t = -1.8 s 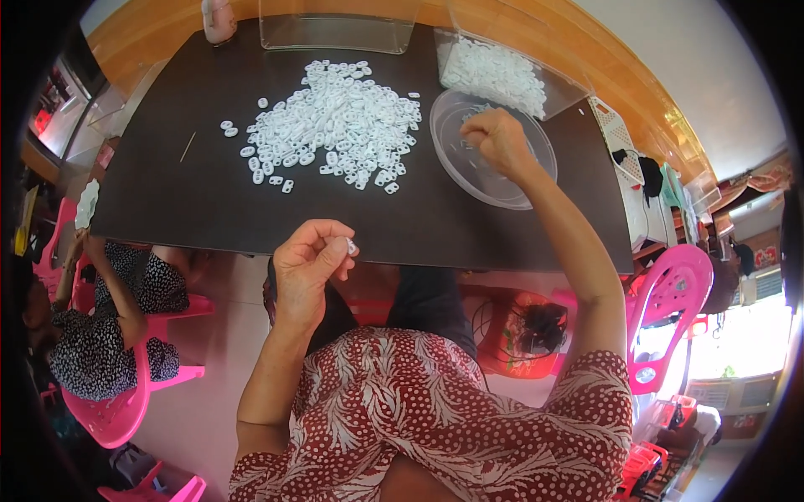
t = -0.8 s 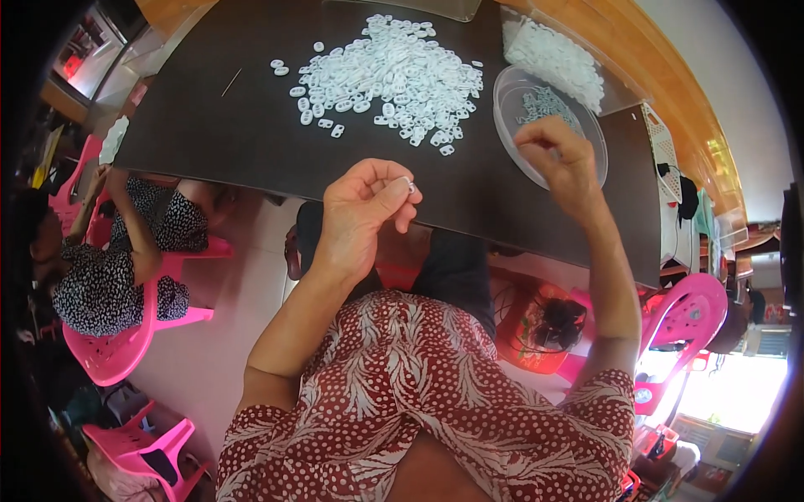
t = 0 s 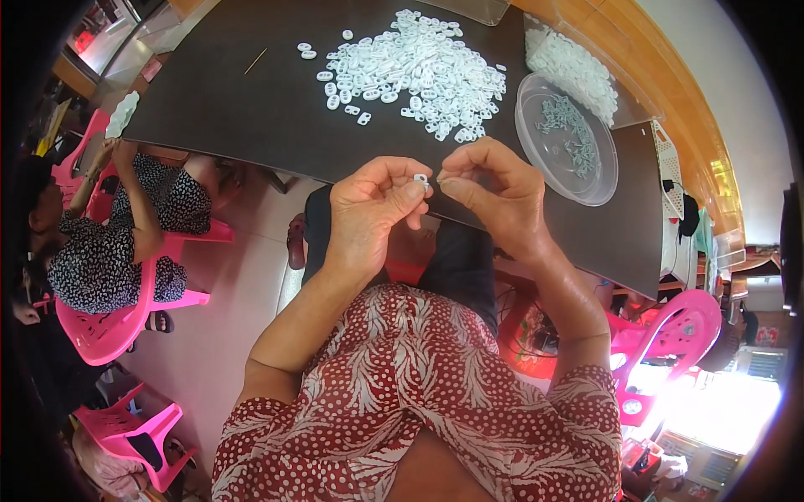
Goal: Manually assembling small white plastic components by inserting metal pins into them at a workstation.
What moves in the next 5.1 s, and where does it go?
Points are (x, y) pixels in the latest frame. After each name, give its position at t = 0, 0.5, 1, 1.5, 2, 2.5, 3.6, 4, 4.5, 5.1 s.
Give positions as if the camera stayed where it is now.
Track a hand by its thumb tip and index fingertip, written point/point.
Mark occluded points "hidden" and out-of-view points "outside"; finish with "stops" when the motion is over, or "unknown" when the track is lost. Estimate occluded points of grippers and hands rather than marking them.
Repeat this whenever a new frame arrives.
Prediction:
small white two-hole plastic insert: (421, 181) (421, 186) (419, 188) (418, 188) (415, 188) (413, 188) (406, 184) (380, 165) (378, 161) (390, 165)
small metal spring pin: (437, 179) (430, 188) (428, 190) (427, 190) (425, 190) (424, 191) (399, 171) (390, 164) (389, 160) (398, 160)
right hand: (450, 186)/(451, 166) (443, 189)/(445, 173) (441, 190)/(442, 177) (439, 192)/(440, 177) (436, 192)/(437, 178) (435, 193)/(435, 177) (416, 184)/(420, 188) (416, 146)/(413, 149) (414, 107)/(422, 99) (419, 142)/(411, 135)

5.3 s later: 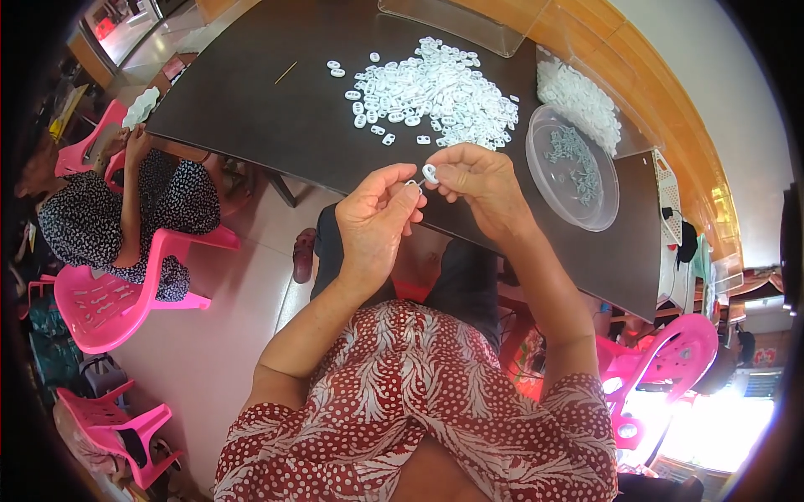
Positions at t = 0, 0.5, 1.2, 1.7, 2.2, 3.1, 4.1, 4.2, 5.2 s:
small white two-hole plastic insert: (412, 184) (411, 187) (409, 190) (407, 192) (405, 192) (405, 195) hidden hidden (410, 207)
white oval plastic shell: (430, 173) (424, 178) (421, 180) (418, 184) (417, 183) (408, 189) (412, 183) (414, 184) (408, 198)
left hand: (413, 188)/(413, 169) (414, 191)/(411, 166) (411, 194)/(409, 169) (407, 197)/(408, 174) (406, 197)/(407, 177) (402, 195)/(402, 174) (402, 187)/(406, 170) (403, 188)/(408, 171) (396, 206)/(400, 185)
right hand: (439, 170)/(432, 164) (435, 175)/(429, 167) (430, 177)/(425, 170) (428, 182)/(423, 173) (426, 181)/(421, 174) (422, 187)/(415, 180) (416, 206)/(414, 179) (417, 206)/(416, 179) (411, 218)/(415, 189)

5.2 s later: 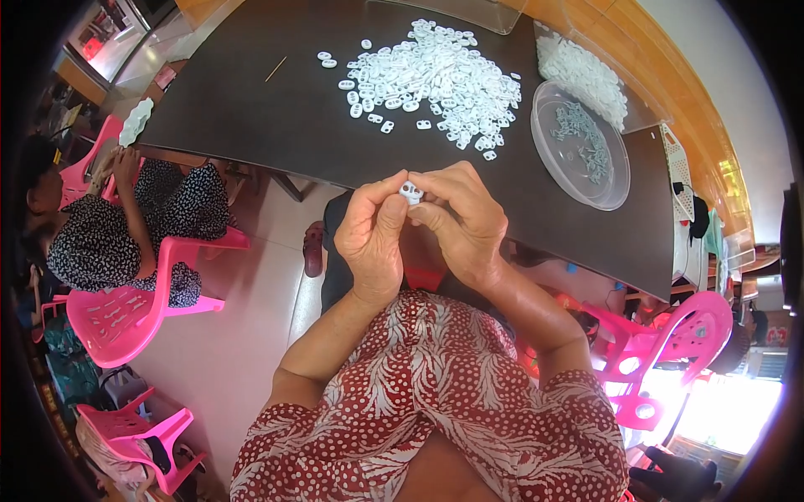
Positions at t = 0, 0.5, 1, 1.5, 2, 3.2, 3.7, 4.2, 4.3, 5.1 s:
white oval plastic shell: (411, 191) (411, 191) (422, 204) (419, 199) hidden hidden hidden hidden hidden hidden
small white two-hole plastic insert: (387, 127) (387, 127) (387, 127) (387, 127) (387, 127) hidden (415, 150) (424, 146) (428, 149) (431, 176)
left hand: (398, 200)/(402, 177) (395, 203)/(398, 177) (410, 217)/(409, 191) (412, 211)/(407, 189) (381, 162)/(385, 140) (394, 153)/(399, 149) (405, 152)/(404, 147) (424, 151)/(425, 138) (427, 156)/(430, 138) (429, 176)/(435, 169)
right hand: (417, 211)/(418, 181) (407, 213)/(420, 179) (412, 213)/(428, 186) (410, 208)/(427, 185) (499, 142)/(501, 131) (556, 136)/(553, 131) (544, 131)/(547, 132) (560, 130)/(559, 124) (548, 138)/(547, 130) (454, 185)/(449, 174)

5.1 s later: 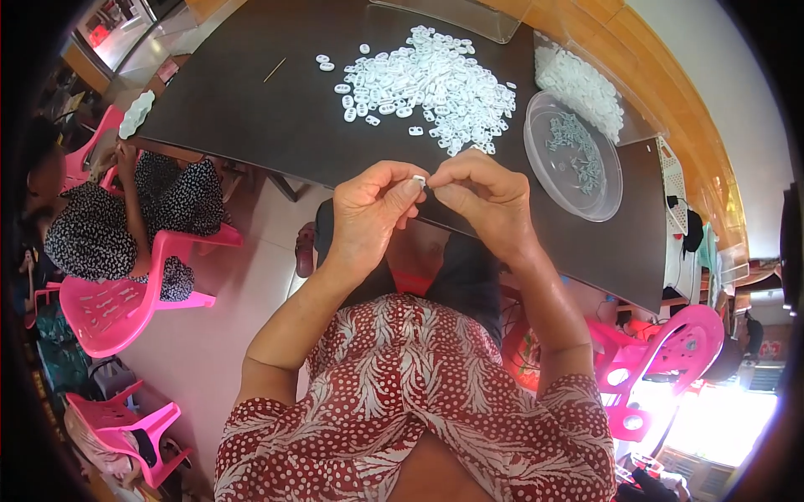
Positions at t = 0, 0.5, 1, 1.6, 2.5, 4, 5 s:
small white two-hole plastic insert: (420, 181) (415, 185) (412, 184) (404, 177) (390, 169) (388, 161) (391, 168)
small metal spring pin: (427, 184) (423, 188) (418, 186) (413, 181) (400, 170) stops
left hand: (418, 181)/(424, 174) (414, 186)/(422, 180) (413, 186)/(416, 181) (403, 180)/(408, 169) (388, 171)/(395, 164) (387, 160)/(391, 152) (391, 167)/(394, 162)
right hand: (442, 190)/(438, 179) (434, 192)/(434, 178) (425, 188)/(426, 178) (422, 186)/(419, 180) (426, 158)/(424, 154) (417, 146)/(412, 161) (417, 157)/(413, 165)

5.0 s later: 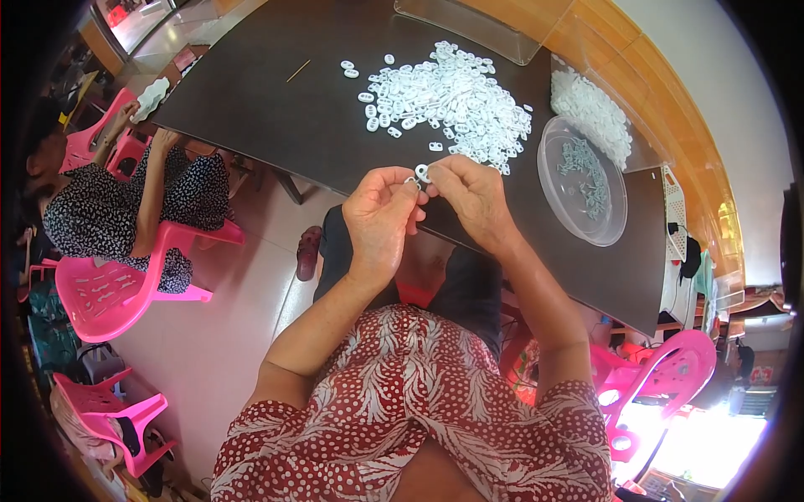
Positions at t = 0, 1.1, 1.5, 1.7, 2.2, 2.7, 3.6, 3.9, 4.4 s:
small white two-hole plastic insert: (411, 182) (428, 191) (430, 193) (431, 196) (428, 200) (424, 206) (418, 215) hidden hidden
white oval plastic shell: (422, 173) (428, 180) (427, 183) (431, 186) (426, 191) (424, 196) (418, 207) (415, 206) (422, 217)
left hand: (411, 181)/(414, 176) (420, 186)/(427, 166) (421, 191)/(426, 169) (421, 194)/(427, 171) (419, 199)/(424, 178) (415, 201)/(423, 182) (404, 212)/(408, 190) (399, 210)/(407, 191) (404, 217)/(413, 200)
right hand: (437, 173)/(432, 180) (435, 202)/(437, 176) (437, 203)/(443, 181) (438, 204)/(445, 186) (433, 211)/(442, 195) (428, 214)/(437, 194) (416, 221)/(428, 201) (409, 217)/(424, 197) (414, 223)/(431, 201)

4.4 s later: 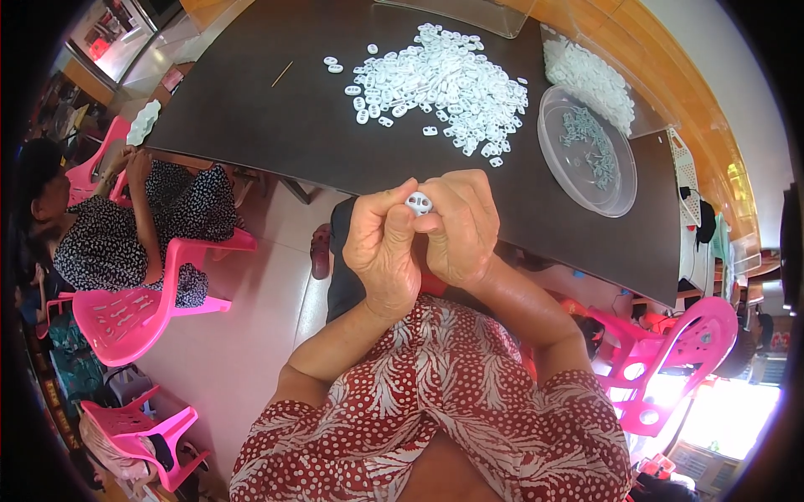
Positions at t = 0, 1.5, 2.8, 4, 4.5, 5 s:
small white two-hole plastic insert: (430, 131) hidden (449, 159) (436, 174) (438, 190) (430, 179)
left hand: (399, 206)/(407, 188) (435, 153)/(433, 142) (451, 156)/(450, 156) (431, 172)/(435, 164) (439, 193)/(446, 183) (426, 176)/(432, 172)
right hand: (411, 211)/(425, 186) (580, 130)/(577, 129) (503, 164)/(501, 158) (458, 181)/(456, 163) (453, 190)/(454, 172) (451, 186)/(449, 168)

